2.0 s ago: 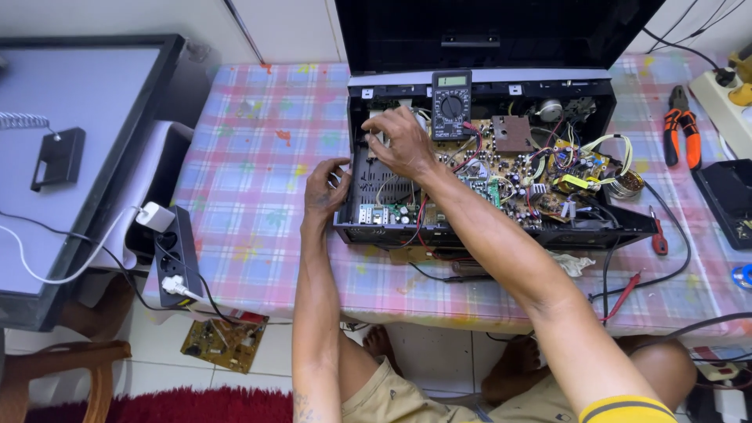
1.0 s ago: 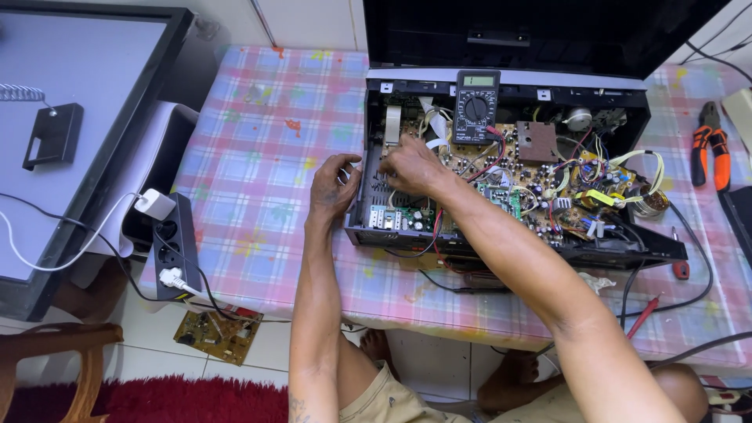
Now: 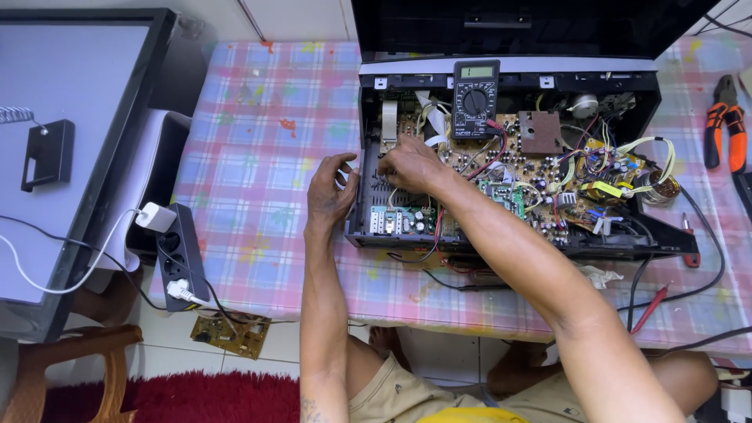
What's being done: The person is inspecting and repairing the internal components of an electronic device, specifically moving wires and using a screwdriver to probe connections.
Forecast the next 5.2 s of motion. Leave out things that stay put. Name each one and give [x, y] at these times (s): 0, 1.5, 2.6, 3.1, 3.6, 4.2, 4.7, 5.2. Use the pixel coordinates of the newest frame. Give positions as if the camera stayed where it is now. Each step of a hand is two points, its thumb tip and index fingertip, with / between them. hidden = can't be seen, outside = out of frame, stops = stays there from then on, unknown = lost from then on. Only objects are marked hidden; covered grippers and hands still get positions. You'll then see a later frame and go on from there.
left hand: [353, 167]/[354, 155] [371, 193]/[392, 194] [367, 182]/[392, 185] [363, 182]/[394, 186] [364, 183]/[393, 185] [369, 182]/[393, 187] [356, 183]/[381, 174] [340, 176]/[358, 157]
right hand: [387, 179]/[385, 177] [382, 187]/[382, 182] [382, 185]/[379, 186] [394, 159]/[396, 159] [422, 203]/[426, 205] [435, 199]/[435, 201] [400, 201]/[398, 204] [382, 204]/[384, 207]

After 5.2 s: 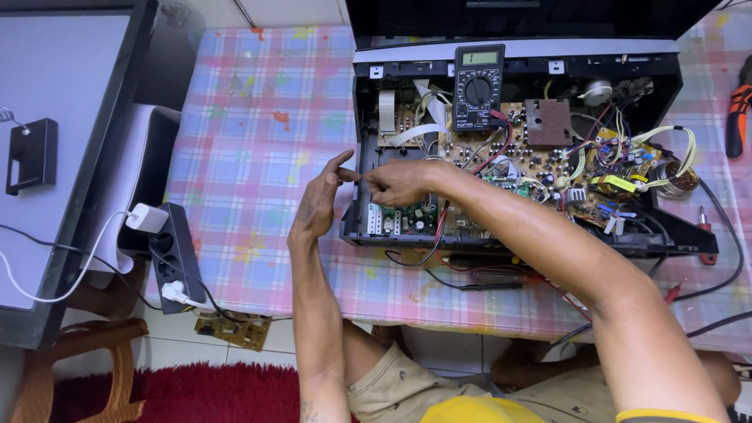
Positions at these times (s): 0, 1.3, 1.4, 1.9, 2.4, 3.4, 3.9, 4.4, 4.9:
left hand: [329, 174]/[349, 151] [344, 175]/[375, 175] [346, 174]/[378, 179] [348, 173]/[375, 176] [336, 168]/[354, 151] [365, 177]/[364, 172] [371, 178]/[370, 169] [369, 176]/[367, 173] [316, 158]/[317, 157]
right hand: [376, 199]/[379, 202] [411, 189]/[413, 192] [409, 193]/[412, 197] [420, 182]/[419, 183] [406, 180]/[400, 182] [404, 184]/[398, 186] [399, 172]/[391, 167] [393, 177]/[387, 179] [390, 180]/[387, 181]

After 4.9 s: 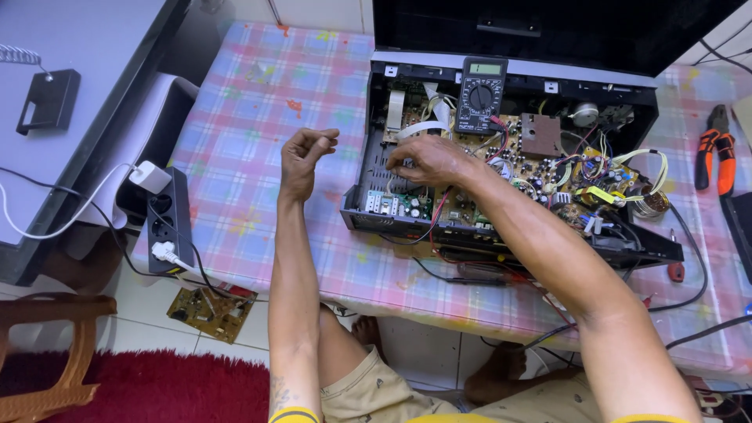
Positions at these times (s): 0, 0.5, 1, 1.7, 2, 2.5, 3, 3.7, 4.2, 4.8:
screwdriver with translucent dark handle and red collar: [508, 276] [508, 276] [508, 276] [508, 276] [508, 276] [508, 276] [508, 282] [515, 289] [464, 318] [441, 302]
left hand: [329, 139]/[329, 138] [322, 140]/[316, 140] [323, 142]/[321, 136] [326, 141]/[325, 135] [322, 137]/[322, 134] [290, 163]/[296, 154] [410, 288]/[414, 276] [414, 277]/[419, 264] [413, 262]/[416, 249] [415, 255]/[417, 244]
right hand: [395, 169]/[391, 171] [394, 169]/[394, 169] [396, 159]/[397, 158] [382, 180]/[378, 180] [379, 175]/[375, 176] [458, 189]/[450, 175] [508, 303]/[500, 290] [515, 316]/[509, 302] [468, 384]/[466, 371] [445, 338]/[444, 312]

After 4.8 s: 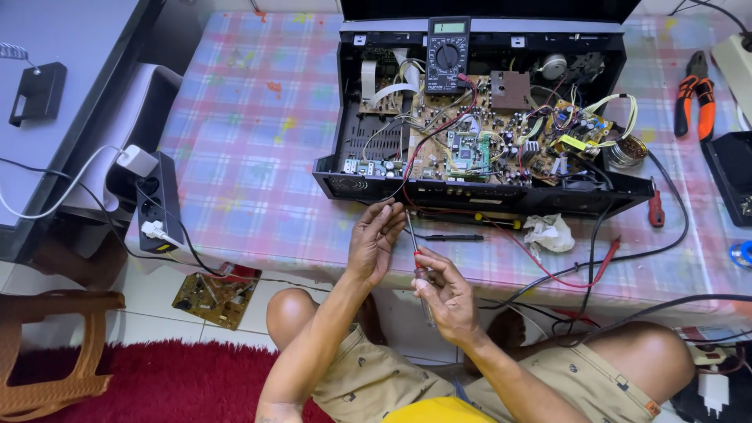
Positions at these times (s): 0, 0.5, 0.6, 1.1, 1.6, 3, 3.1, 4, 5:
screwdriver with translucent dark handle and red collar: [418, 257] [412, 266] [413, 267] [409, 264] [404, 248] [400, 249] [401, 249] [400, 246] [400, 240]
left hand: [388, 211]/[391, 201] [394, 213]/[398, 204] [395, 214]/[399, 205] [398, 212]/[401, 207] [402, 214]/[405, 203] [401, 219]/[403, 204] [401, 219]/[403, 204] [401, 218]/[404, 201] [392, 212]/[396, 213]
right hand: [417, 283]/[416, 259] [412, 279]/[410, 259] [412, 276]/[413, 258] [414, 272]/[411, 265] [408, 254]/[405, 255] [406, 253]/[398, 252] [407, 253]/[397, 252] [409, 249]/[395, 244] [406, 243]/[393, 250]

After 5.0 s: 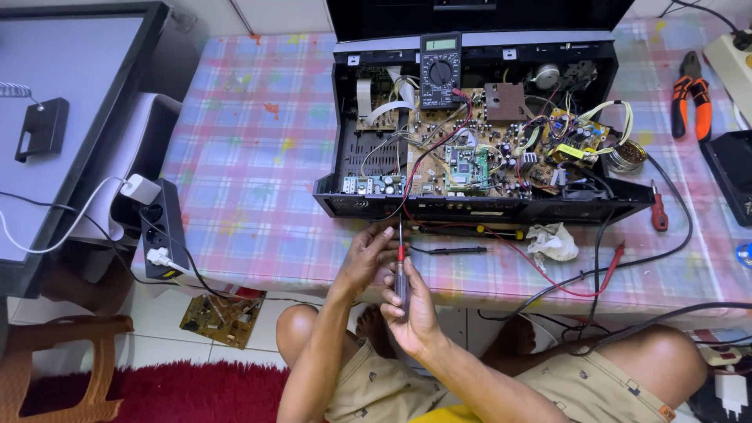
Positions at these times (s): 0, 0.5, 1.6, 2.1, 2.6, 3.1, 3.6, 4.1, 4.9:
screwdriver with translucent dark handle and red collar: [401, 255] [401, 256] [400, 259] [399, 257] [398, 259] [400, 256] [400, 257] [401, 260] [416, 277]
left hand: [390, 229]/[395, 230] [424, 195]/[398, 192] [427, 200]/[386, 208] [425, 198]/[387, 210] [424, 199]/[388, 207] [424, 198]/[388, 209] [424, 197]/[390, 209] [413, 172]/[392, 189] [370, 236]/[384, 231]
right hand: [406, 261]/[394, 267] [405, 260]/[392, 266] [407, 261]/[386, 269] [404, 260]/[390, 268] [407, 260]/[386, 270] [408, 258]/[390, 267] [406, 257]/[392, 267] [406, 260]/[387, 266] [421, 281]/[402, 286]

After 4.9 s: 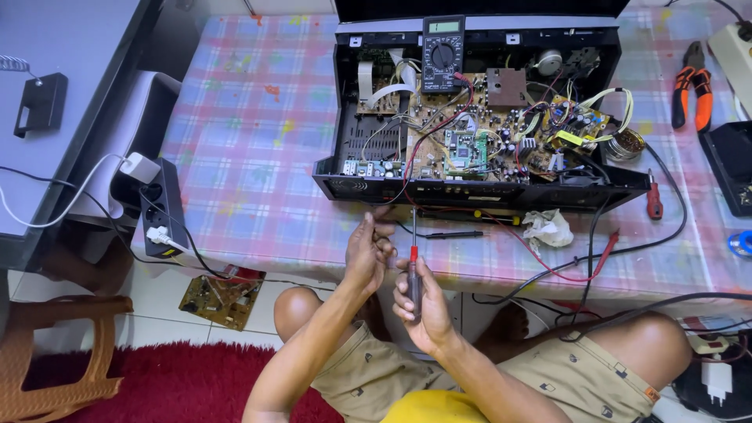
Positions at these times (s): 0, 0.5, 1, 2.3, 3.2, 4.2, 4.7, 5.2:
screwdriver with translucent dark handle and red collar: [414, 256] [405, 266] [388, 267] [380, 240] stops
left hand: [369, 216]/[383, 211] [373, 210]/[381, 213] [371, 205]/[392, 206] [379, 203]/[397, 202] [377, 202]/[396, 204] stops
right hand: [418, 261]/[399, 265] [411, 269]/[390, 276] [395, 269]/[374, 276] [387, 237]/[372, 259] [384, 239]/[369, 261] [382, 240]/[370, 254] [384, 241]/[368, 248] [387, 239]/[363, 248]

